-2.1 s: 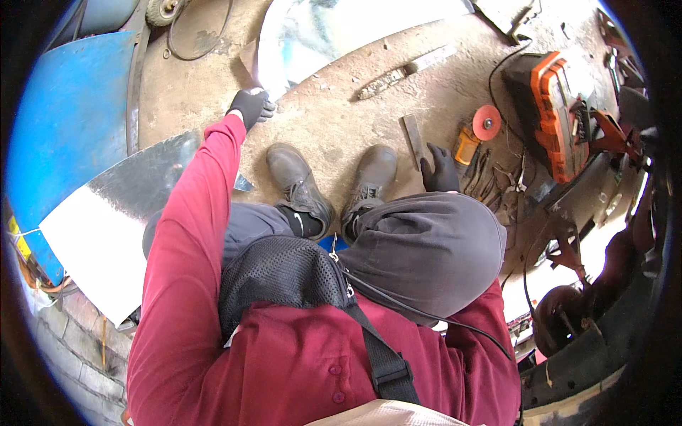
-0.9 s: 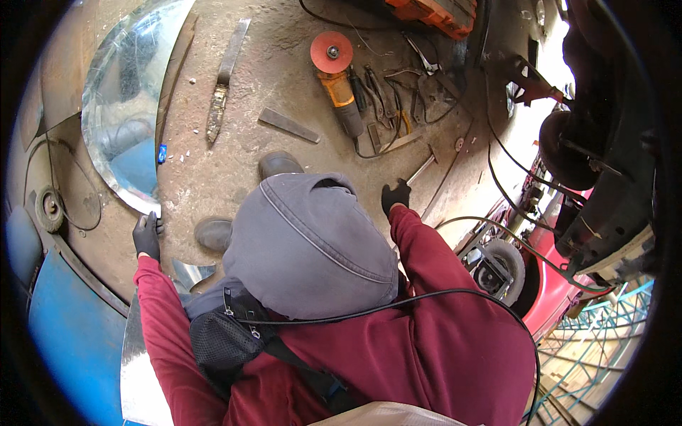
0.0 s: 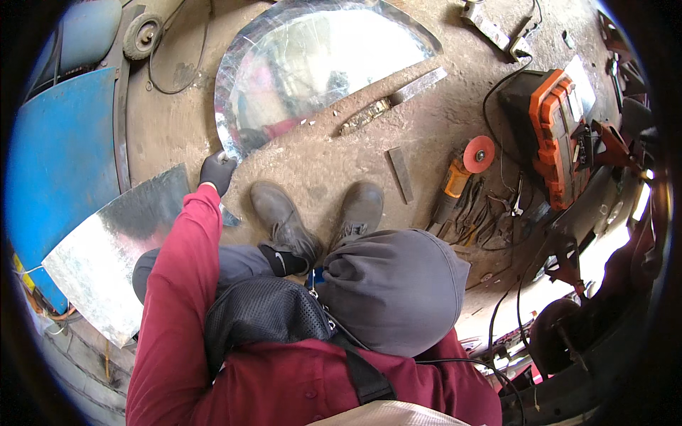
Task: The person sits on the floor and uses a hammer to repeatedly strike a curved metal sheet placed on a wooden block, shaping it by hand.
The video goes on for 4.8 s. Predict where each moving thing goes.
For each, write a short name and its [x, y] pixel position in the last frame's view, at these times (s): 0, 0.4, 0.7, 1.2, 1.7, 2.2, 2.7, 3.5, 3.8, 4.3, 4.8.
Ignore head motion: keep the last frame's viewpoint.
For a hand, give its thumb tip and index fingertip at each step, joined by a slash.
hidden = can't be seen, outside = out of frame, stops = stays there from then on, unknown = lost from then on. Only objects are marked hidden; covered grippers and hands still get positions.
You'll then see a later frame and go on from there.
semicircular shiny metal sheet: [314, 66] [311, 63] [304, 58] [306, 57] [304, 58] [291, 84] [289, 102] [296, 94] [310, 98] stops
metal-handled hammer: [467, 259] [479, 243] [447, 144] outside outside [382, 58] [394, 109] [512, 287] [530, 335] [578, 221] [545, 203]
left hand: [234, 161]/[233, 164] [227, 157]/[225, 161] [206, 145]/[203, 150] [247, 138]/[256, 154] [251, 120]/[261, 133] [222, 99]/[227, 103] [242, 121]/[243, 126] [266, 118]/[275, 124] [289, 129]/[303, 138] [294, 133]/[303, 152] [297, 128]/[302, 140]
right hand: [434, 275]/[437, 275] [431, 258]/[432, 255] [431, 175]/[438, 163] [393, 7]/outside [384, 11]/outside [399, 87]/[398, 67] [392, 144]/[397, 130] [440, 308]/[446, 302] [505, 342]/[509, 336] [545, 264]/[563, 245] [526, 258]/[542, 237]

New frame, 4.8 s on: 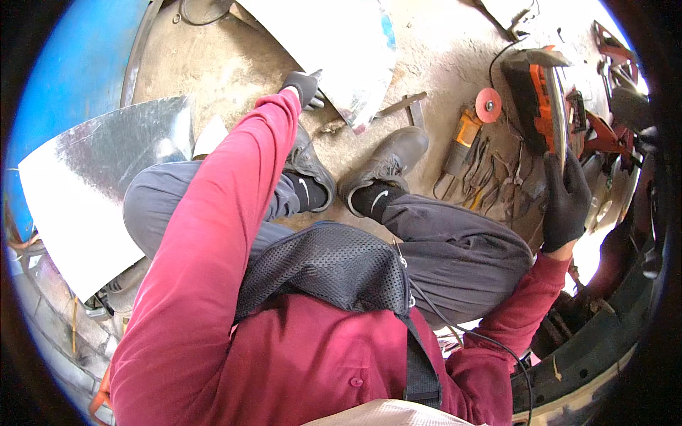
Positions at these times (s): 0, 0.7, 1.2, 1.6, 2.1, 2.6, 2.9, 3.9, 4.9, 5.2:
semicircular shiny metal sheet: [336, 49] [329, 33] stops
metal-handled hammer: [556, 106] [544, 114] [457, 102] [460, 114] stops
amber-framed safety glasses: hidden hidden hidden hidden hidden hidden hidden hidden [289, 256] [305, 306]
left hand: [319, 69]/[321, 84] outside [323, 33]/[326, 25] [302, 9]/[306, 13] outside/[274, 3] outside outside outside/[286, 4] [212, 216]/[212, 177] [224, 272]/[229, 250]
right hand: [550, 162]/[559, 147] [546, 166]/[553, 149] [475, 139]/[471, 124] [526, 127]/[534, 93] unknown

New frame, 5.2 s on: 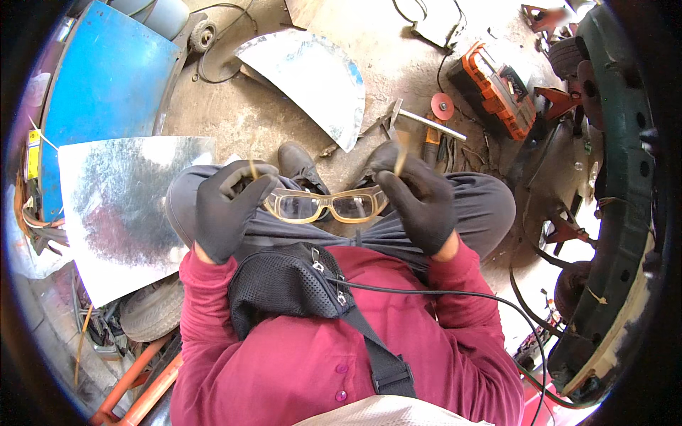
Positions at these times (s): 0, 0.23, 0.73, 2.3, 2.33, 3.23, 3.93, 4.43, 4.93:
metal-handled hammer: [423, 120] [423, 120] [423, 120] [423, 120] [423, 120] [423, 120] [408, 120] [416, 130] [427, 153]
flat steel bar: hidden hidden hidden [388, 124] [388, 124] [384, 95] [310, 104] [300, 72] [322, 65]
amber-framed safety glasses: [325, 206] [337, 234] [365, 297] hidden hidden hidden hidden hidden hidden
left hand: [266, 179]/[269, 173] [236, 278]/[228, 214] [210, 398]/[176, 352] [310, 127]/[319, 109] [310, 125]/[318, 107] [334, 121]/[333, 109] [293, 95]/[300, 98] [291, 68]/[295, 55] [320, 63]/[316, 62]
right hand: [379, 185]/[378, 172] [433, 254]/[438, 215] [511, 339]/[515, 295] [395, 158]/[404, 149] [396, 157]/[404, 149] [398, 148]/[401, 154] [416, 136]/[413, 123] [419, 165]/[422, 157] [431, 171]/[433, 163]

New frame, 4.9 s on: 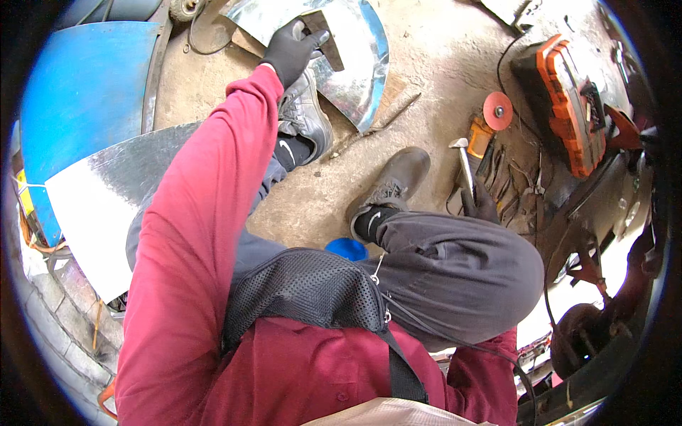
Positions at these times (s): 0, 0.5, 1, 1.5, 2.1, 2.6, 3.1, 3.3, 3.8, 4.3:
metal-handled hammer: [466, 168] [451, 140] [455, 141] [452, 140] [458, 114] [408, 53] [433, 51] [368, 70] [405, 27] [398, 28]
flat steel bar: [324, 40] [325, 62] [328, 54] [332, 55] [330, 56] [342, 62] [349, 61] [326, 64] [344, 63] [342, 62]
left hand: [327, 33]/[324, 29] [335, 69]/[331, 58] [340, 67]/[339, 62] [336, 65]/[334, 57] [335, 75]/[332, 66] [345, 71]/[348, 65] [347, 71]/[350, 65] [327, 71]/[334, 68] [343, 75]/[351, 68] [346, 73]/[353, 68]
right hand: [465, 191]/[470, 179] [450, 162]/[453, 147] [456, 162]/[460, 146] [454, 161]/[459, 146] [462, 148]/[467, 132] [427, 97]/[425, 60] [426, 97]/[427, 59] [404, 102]/[392, 69] [434, 70]/[432, 33] [426, 65]/[423, 33]

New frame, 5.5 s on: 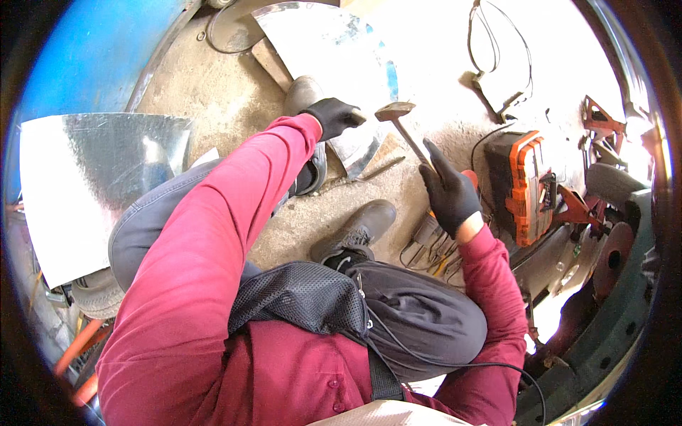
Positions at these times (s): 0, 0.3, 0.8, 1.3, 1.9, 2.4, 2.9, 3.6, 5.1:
metal-handled hammer: [409, 138] [471, 138] [467, 183] [528, 141] [489, 121] [477, 141] [400, 138] [426, 139] [489, 142]
flat steel bar: [357, 116] [354, 101] [358, 102] [367, 110] [366, 111] [363, 109] [351, 104] [361, 109] [370, 115]
left hand: [355, 120]/[357, 120] [358, 116]/[354, 108] [359, 116]/[358, 108] [364, 122]/[363, 116] [364, 122]/[363, 116] [361, 121]/[365, 116] [349, 115]/[354, 111] [364, 120]/[366, 117] [369, 128]/[371, 122]
right hand: [422, 172]/[428, 140] [468, 187]/[474, 167] [443, 216]/[442, 206] [489, 197]/[479, 188] [469, 168]/[463, 157] [453, 188]/[463, 163] [397, 175]/[411, 155] [420, 178]/[437, 158] [448, 194]/[481, 165]

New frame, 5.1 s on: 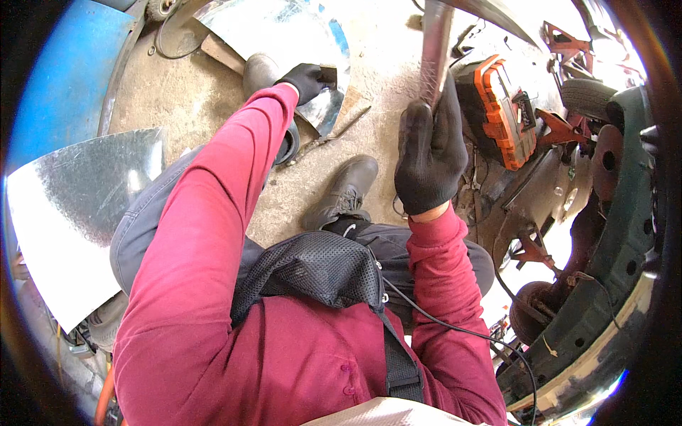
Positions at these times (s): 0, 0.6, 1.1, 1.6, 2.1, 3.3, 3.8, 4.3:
metal-handled hammer: [435, 51] [405, 50] [370, 97] [418, 102] [400, 99] [393, 89] [468, 12] [413, 81]
flat steel bar: [328, 76] [328, 77] [340, 79] [305, 57] [304, 62] [319, 66] [327, 68] [310, 65]
left hand: [330, 87]/[331, 83] [331, 89]/[333, 85] [338, 89]/[338, 85] [310, 64]/[300, 61] [312, 72]/[307, 66] [319, 76]/[320, 68] [320, 76]/[323, 74] [314, 52]/[311, 57]
right hand: [410, 109]/[436, 77] [396, 108]/[414, 79] [377, 127]/[385, 106] [418, 137]/[424, 122] [404, 133]/[408, 122] [396, 124]/[395, 116] [444, 71]/[462, 36] [414, 121]/[420, 96]

